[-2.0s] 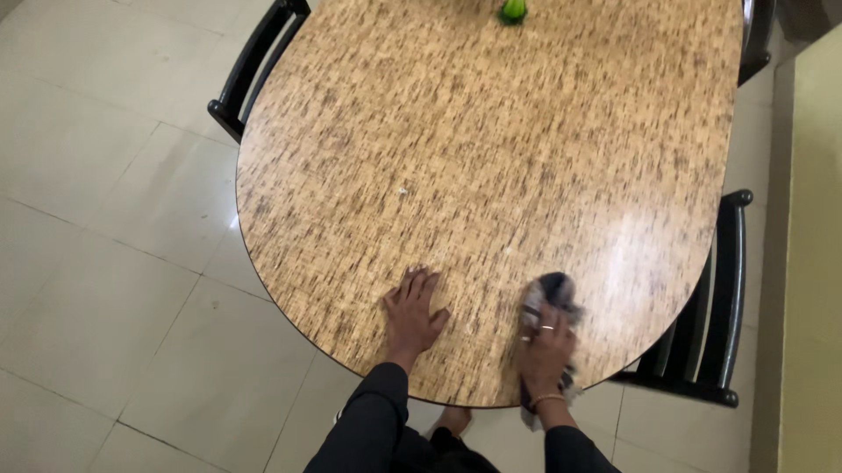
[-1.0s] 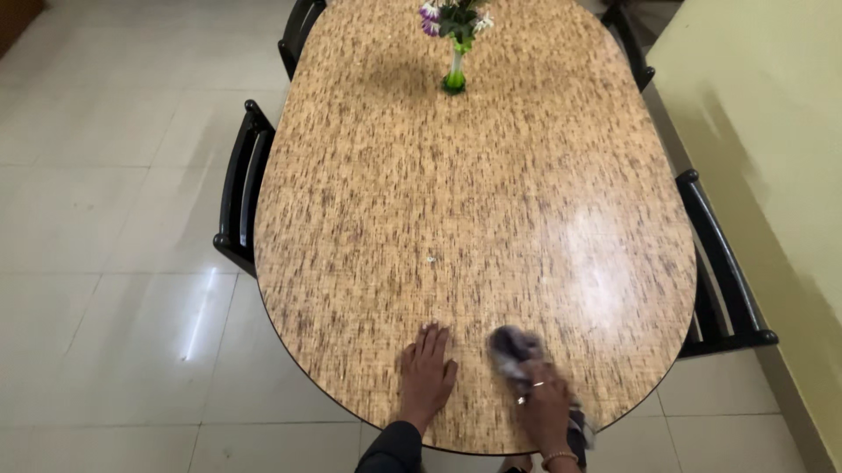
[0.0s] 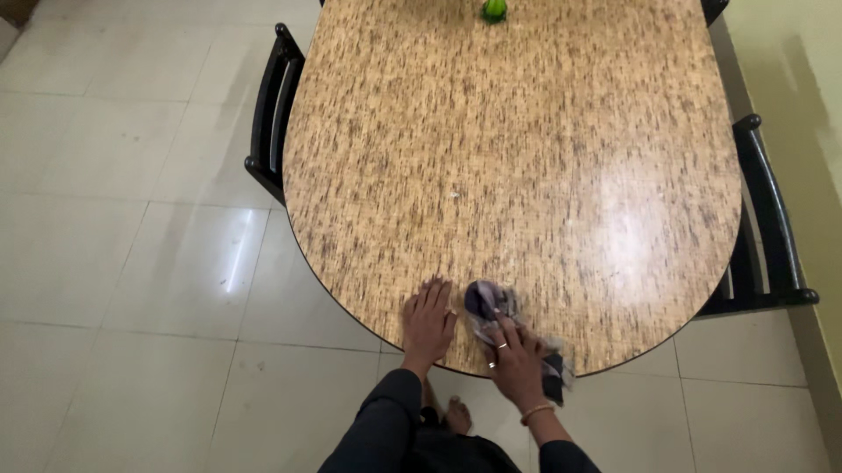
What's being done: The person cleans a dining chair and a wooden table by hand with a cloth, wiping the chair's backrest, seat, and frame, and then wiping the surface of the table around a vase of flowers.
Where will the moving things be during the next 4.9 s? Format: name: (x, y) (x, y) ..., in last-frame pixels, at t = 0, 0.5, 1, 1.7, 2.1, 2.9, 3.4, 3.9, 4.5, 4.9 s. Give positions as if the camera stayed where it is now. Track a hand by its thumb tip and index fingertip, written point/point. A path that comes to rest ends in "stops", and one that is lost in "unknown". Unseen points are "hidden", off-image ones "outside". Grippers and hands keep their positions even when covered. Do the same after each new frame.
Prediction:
grey and black checked cloth: (501, 319) (488, 333) (498, 311) (416, 285) (420, 236) (395, 227) (411, 227) (377, 224) (366, 215) (345, 204)
left hand: (452, 313)/(446, 283) (452, 317)/(447, 287) (424, 317)/(427, 286) (364, 267)/(360, 238) (361, 267)/(358, 236) (355, 232)/(355, 207) (328, 194)/(334, 173) (322, 193)/(330, 173) (324, 195)/(331, 173) (330, 191)/(334, 170)
right hand: (494, 346)/(499, 323) (471, 352)/(485, 332) (475, 321)/(500, 308) (394, 301)/(410, 286) (407, 252)/(421, 238) (378, 239)/(396, 217) (394, 231)/(420, 222) (363, 236)/(376, 225) (354, 230)/(364, 219) (323, 222)/(333, 207)

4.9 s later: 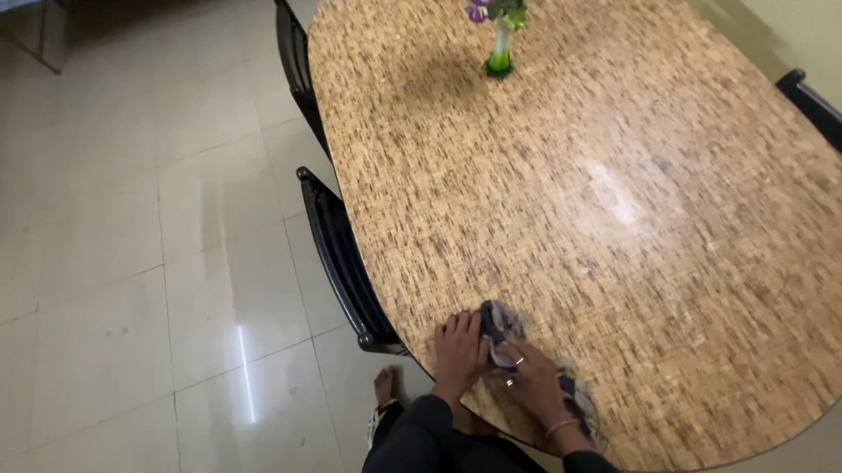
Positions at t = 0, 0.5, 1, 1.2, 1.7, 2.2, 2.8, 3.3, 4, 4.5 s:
grey and black checked cloth: (509, 342) (471, 320) (484, 308) (457, 304) (454, 312) (465, 299) (438, 273) (445, 272) (442, 260) (442, 252)
left hand: (487, 336)/(475, 309) (449, 294)/(449, 262) (436, 294)/(439, 258) (433, 294)/(438, 257) (432, 298)/(436, 262) (421, 284)/(432, 253) (399, 240)/(408, 205) (397, 238)/(405, 202) (397, 239)/(406, 204) (381, 234)/(402, 205)
right hand: (496, 373)/(500, 351) (458, 340)/(463, 322) (455, 316)/(479, 300) (437, 330)/(464, 291) (444, 334)/(460, 308) (444, 312)/(472, 297) (415, 281)/(437, 272) (427, 271)/(454, 272) (423, 264)/(452, 260) (424, 256)/(450, 254)

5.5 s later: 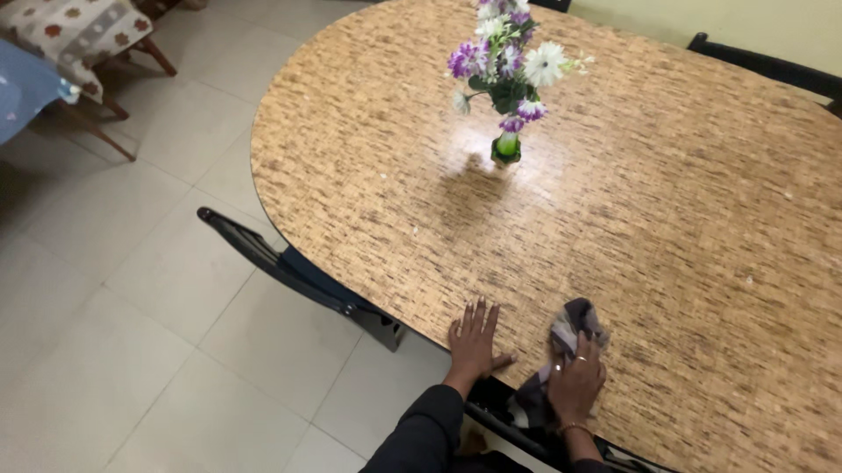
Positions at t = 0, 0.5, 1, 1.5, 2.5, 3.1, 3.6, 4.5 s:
grey and black checked cloth: (572, 339) (549, 335) (549, 329) (531, 337) (529, 316) (499, 282) (511, 280) (445, 278)
left hand: (515, 360)/(494, 305) (515, 358)/(494, 304) (512, 359)/(495, 304) (472, 350)/(470, 301) (458, 326)/(458, 279) (454, 325)/(447, 279) (446, 318)/(447, 280) (369, 271)/(368, 233)
right hand: (557, 352)/(583, 333) (542, 359)/(558, 331) (529, 349)/(554, 326) (512, 339)/(541, 332) (509, 326)/(538, 311) (484, 297)/(504, 273) (496, 285)/(519, 273) (432, 288)/(455, 273)

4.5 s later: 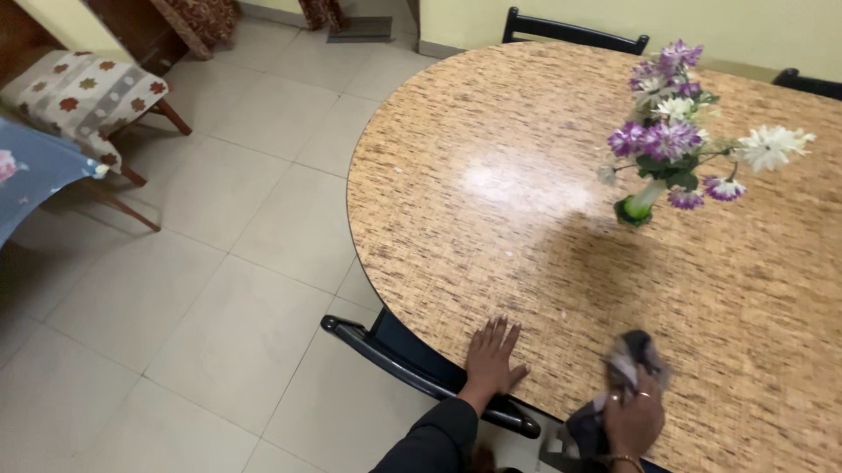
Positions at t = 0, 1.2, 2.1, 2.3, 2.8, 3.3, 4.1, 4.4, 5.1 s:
grey and black checked cloth: (628, 372) (549, 309) (510, 287) (491, 279) (483, 279) (489, 266) (452, 247) (460, 252) (429, 238)
left hand: (527, 367)/(515, 321) (512, 359)/(514, 319) (449, 314)/(451, 248) (449, 317)/(449, 249) (452, 319)/(451, 249) (452, 313)/(451, 250) (406, 273)/(421, 213) (408, 270)/(417, 212) (401, 266)/(414, 217)
right hand: (613, 384)/(638, 365) (531, 322)/(558, 305) (497, 288)/(525, 280) (477, 296)/(500, 274) (473, 308)/(488, 278) (467, 281)/(495, 255) (437, 255)/(460, 245) (441, 257)/(462, 250) (415, 240)/(432, 237)

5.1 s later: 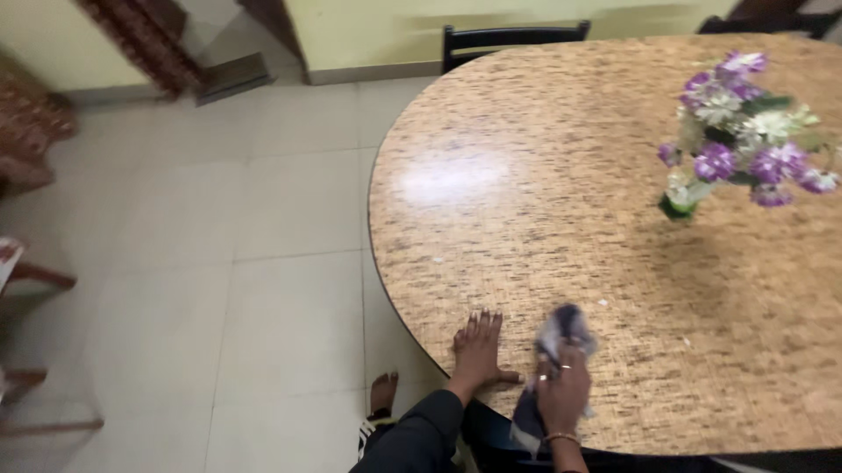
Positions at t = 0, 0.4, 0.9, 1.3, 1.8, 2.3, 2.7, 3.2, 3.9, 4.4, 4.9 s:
grey and black checked cloth: (558, 346) (567, 349) (480, 325) (507, 329) (539, 324) (474, 267) (508, 323) (507, 316) (587, 307) (486, 235) (445, 238)
left hand: (520, 379)/(497, 313) (472, 328)/(467, 280) (454, 302)/(461, 273) (457, 305)/(463, 274) (459, 305)/(466, 275) (449, 268)/(452, 256) (442, 239)/(445, 235) (439, 236)/(440, 237) (448, 241)/(445, 235) (438, 237)/(434, 234) (425, 214)/(422, 214)
right hand: (543, 355)/(559, 343) (552, 355)/(577, 353) (464, 346)/(479, 328) (486, 333)/(495, 329) (520, 322)/(541, 320) (455, 279)/(475, 266) (492, 316)/(521, 330) (482, 314)/(513, 313) (571, 302)/(607, 313) (464, 246)/(484, 229) (425, 244)/(451, 237)

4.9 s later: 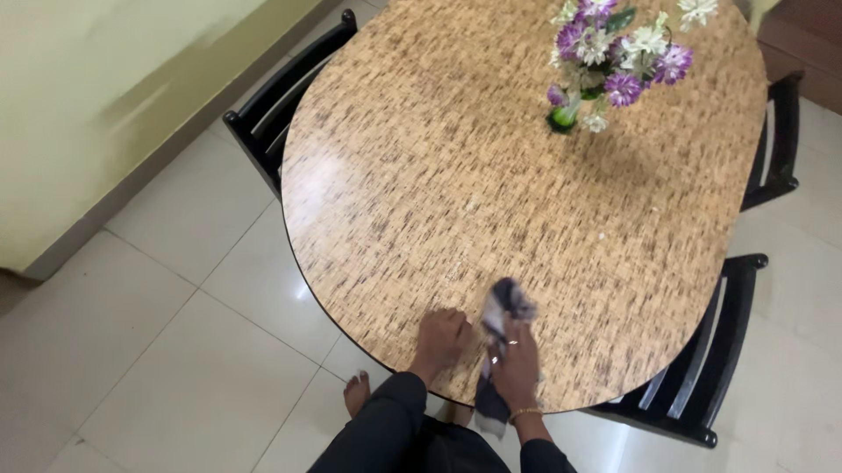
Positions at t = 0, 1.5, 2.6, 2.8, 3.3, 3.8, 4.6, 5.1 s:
grey and black checked cloth: (503, 323) (464, 305) (396, 266) (409, 263) (388, 250) (361, 265) (349, 236) (361, 229)
left hand: (472, 325)/(465, 327) (423, 322)/(421, 318) (340, 248)/(347, 225) (340, 246)/(349, 223) (337, 244)/(347, 224) (344, 245)/(347, 223) (331, 230)/(338, 208) (317, 189)/(315, 155)
right hand: (492, 345)/(508, 317) (450, 323)/(461, 294) (376, 281)/(395, 260) (391, 275)/(415, 259) (370, 267)/(382, 246) (349, 287)/(356, 273) (340, 247)/(353, 232) (344, 230)/(366, 227)

